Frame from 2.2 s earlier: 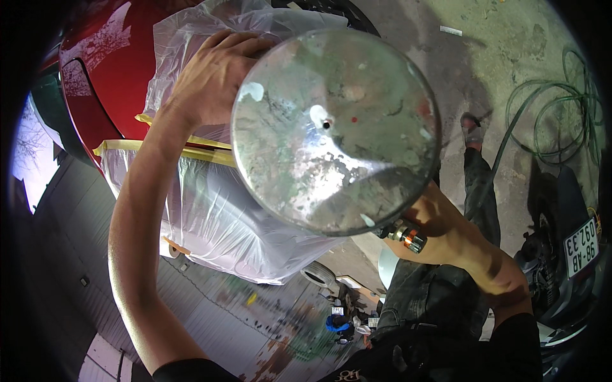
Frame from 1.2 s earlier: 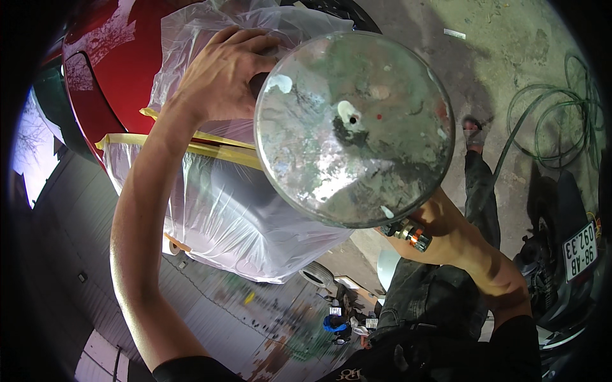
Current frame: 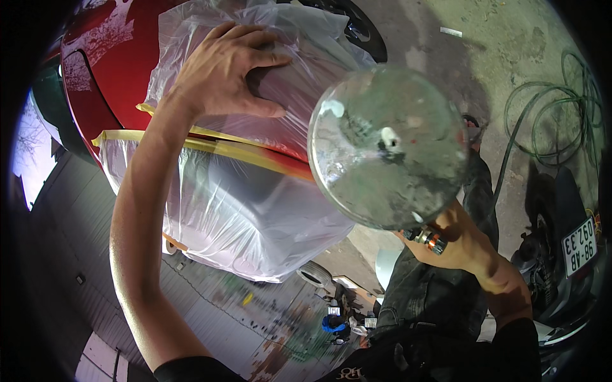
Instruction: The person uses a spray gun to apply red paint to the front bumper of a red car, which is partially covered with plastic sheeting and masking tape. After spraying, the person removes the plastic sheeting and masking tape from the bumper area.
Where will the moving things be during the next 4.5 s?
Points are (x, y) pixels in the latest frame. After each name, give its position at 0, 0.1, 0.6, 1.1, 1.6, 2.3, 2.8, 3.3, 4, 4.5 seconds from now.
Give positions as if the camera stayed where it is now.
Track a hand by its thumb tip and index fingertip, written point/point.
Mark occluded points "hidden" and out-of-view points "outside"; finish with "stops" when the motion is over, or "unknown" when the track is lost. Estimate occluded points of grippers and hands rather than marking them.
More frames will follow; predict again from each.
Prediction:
metal paint spray gun: (390, 155) (405, 151) (418, 172) (418, 170) (417, 181) (397, 183) (402, 173) (402, 166) (412, 174) (428, 180)
left hand: (271, 103)/(283, 52) (272, 101)/(283, 49) (269, 107)/(282, 53) (267, 100)/(282, 50) (301, 131)/(320, 74) (307, 123)/(325, 72) (312, 123)/(326, 81) (313, 122)/(327, 77) (311, 108)/(336, 70) (382, 296)/(383, 279)
right hand: (405, 227)/(399, 200) (408, 230)/(397, 200) (412, 250)/(412, 215) (418, 242)/(405, 213) (418, 240)/(408, 208) (411, 239)/(408, 211) (406, 239)/(408, 213) (409, 234)/(405, 207) (415, 237)/(405, 201) (420, 251)/(417, 236)

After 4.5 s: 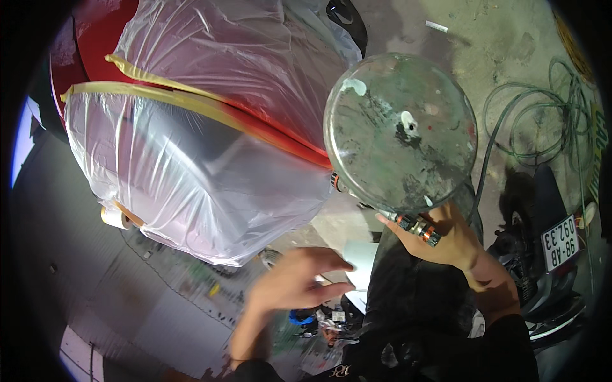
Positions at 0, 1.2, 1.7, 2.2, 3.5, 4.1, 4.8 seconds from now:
metal paint spray gun: (402, 145) (418, 162) (423, 167) (427, 176) (418, 202) (406, 207) (397, 208)
left hand: (347, 279)/(348, 259) (439, 236)/(409, 216) (441, 242)/(412, 216) (442, 238)/(412, 215) (443, 236)/(415, 214) (443, 234)/(416, 213) (439, 237)/(410, 216)
right hand: (392, 225)/(389, 208) (387, 224)/(393, 196) (384, 223)/(391, 204) (384, 224)/(388, 209) (374, 231)/(380, 224) (369, 230)/(371, 218) (362, 226)/(367, 219)

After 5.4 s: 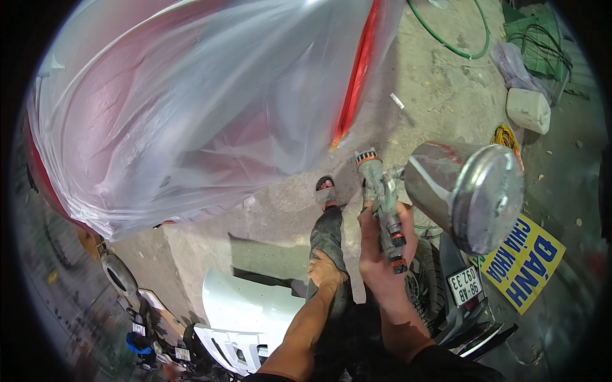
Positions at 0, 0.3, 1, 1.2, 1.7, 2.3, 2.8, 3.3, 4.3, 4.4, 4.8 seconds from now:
metal paint spray gun: (445, 196) (467, 202) (584, 225) (596, 221) hidden (549, 52) (483, 30) (485, 26) (493, 21) (493, 21) (497, 29)
left hand: (343, 276)/(313, 251) (343, 276)/(314, 251) (352, 244)/(337, 231) (369, 199)/(362, 200) (394, 137)/(391, 137) (341, 128)/(323, 149) (382, 91)/(385, 95) (375, 54)/(374, 32) (374, 59)/(366, 38) stops
right hand: (368, 217)/(377, 206) (376, 219)/(387, 213) (530, 264)/(527, 247) (563, 254)/(562, 235) unknown

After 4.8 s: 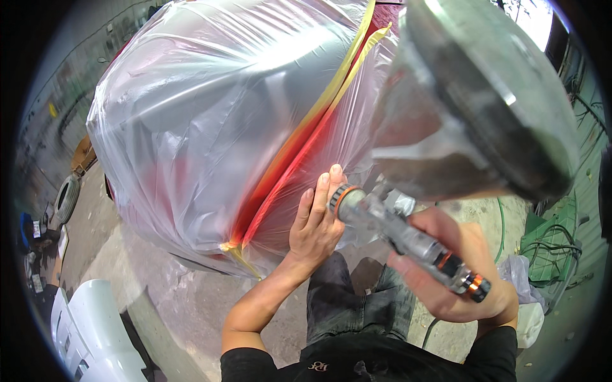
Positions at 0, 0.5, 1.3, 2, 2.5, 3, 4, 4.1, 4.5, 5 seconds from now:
metal paint spray gun: (454, 143) (464, 144) (453, 136) (471, 118) (453, 128) (440, 149) (415, 175) (422, 170) (356, 208) (369, 183)
left hand: (340, 208)/(340, 189) (338, 204)/(339, 179) (356, 211)/(347, 185) (355, 198)/(357, 175) (353, 199)/(356, 179) (353, 199)/(353, 175) (362, 207)/(355, 181) (363, 206)/(356, 179) (362, 218)/(361, 192) (362, 209)/(359, 182)
right hand: (404, 268)/(406, 230) (409, 261)/(415, 229) (412, 256)/(418, 228) (424, 217)/(433, 180) (413, 239)/(417, 216) (393, 270)/(401, 240) (366, 295)/(371, 267) (370, 289)/(377, 261) (330, 320)/(331, 297) (345, 299)/(347, 273)

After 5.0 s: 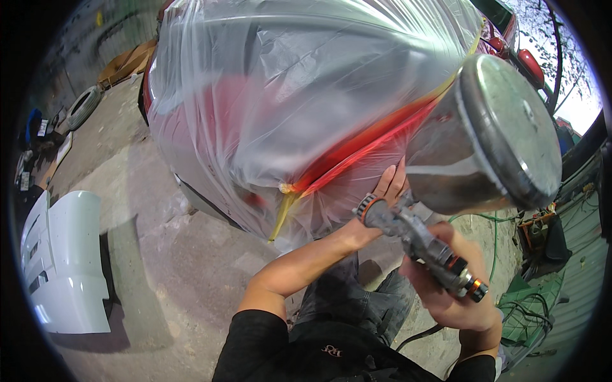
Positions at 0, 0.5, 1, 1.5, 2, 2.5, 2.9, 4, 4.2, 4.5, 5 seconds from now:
metal paint spray gun: (464, 170) (522, 155) (465, 165) (526, 146) (559, 221) (548, 270) (517, 273) (488, 234) (487, 229) (484, 226) (488, 230)
smaller plastic sheet with yellow tape edge: (349, 186) (349, 186) (349, 186) (349, 186) (349, 186) (445, 182) (406, 145) (524, 300) (502, 321) (316, 349) (226, 320)
left hand: (408, 201)/(415, 176) (410, 192)/(417, 169) (396, 211)/(408, 190) (406, 194)/(417, 169) (430, 236)/(448, 208) (491, 103)/(499, 83) (482, 66)/(478, 58) outside outside outside (181, 349)/(181, 347)
right hand: (405, 272)/(419, 246) (477, 230)/(473, 207) (413, 272)/(423, 241) (475, 220)/(477, 204) (512, 267)/(513, 238) (514, 286)/(517, 271) (489, 288)/(488, 280) (465, 250)/(461, 241) (464, 247)/(460, 238) (460, 245)/(457, 235) (464, 248)/(461, 238)

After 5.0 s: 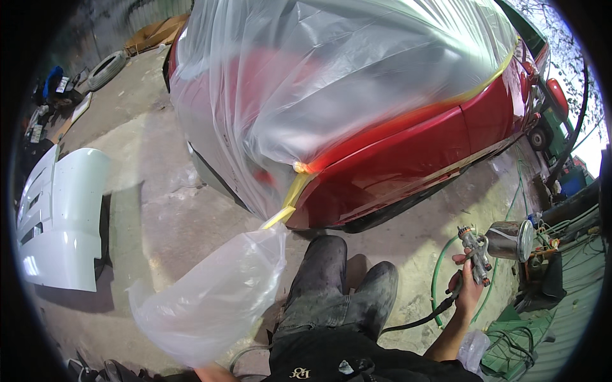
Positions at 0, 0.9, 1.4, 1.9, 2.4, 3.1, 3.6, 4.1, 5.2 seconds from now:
metal paint spray gun: (495, 246) (501, 252) (496, 265) (492, 295) (526, 291) (564, 292) (567, 270) (577, 283) (579, 310)
smaller plastic sheet with yellow tape edge: (215, 296) (243, 242) stops
large plastic sheet with yellow tape edge: (316, 81) (316, 81) (316, 81) (316, 81) (316, 81) (316, 81) (316, 81) (316, 81) (385, 2)
white masking film roll: outside outside outside outside outside outside outside outside (457, 7)
left hand: (165, 319)/(165, 317) (155, 309)/(147, 310) (469, 16)/(474, 10) (497, 33)/(495, 23) outside outside outside (464, 4)/outside outside
right hand: (469, 261)/(467, 251) (474, 263)/(473, 253) (466, 277)/(466, 267) (466, 303)/(465, 296) (506, 304)/(502, 301) (552, 300)/(545, 301) (553, 279)/(548, 281) (562, 287)/(554, 290) (560, 316)/(551, 320)

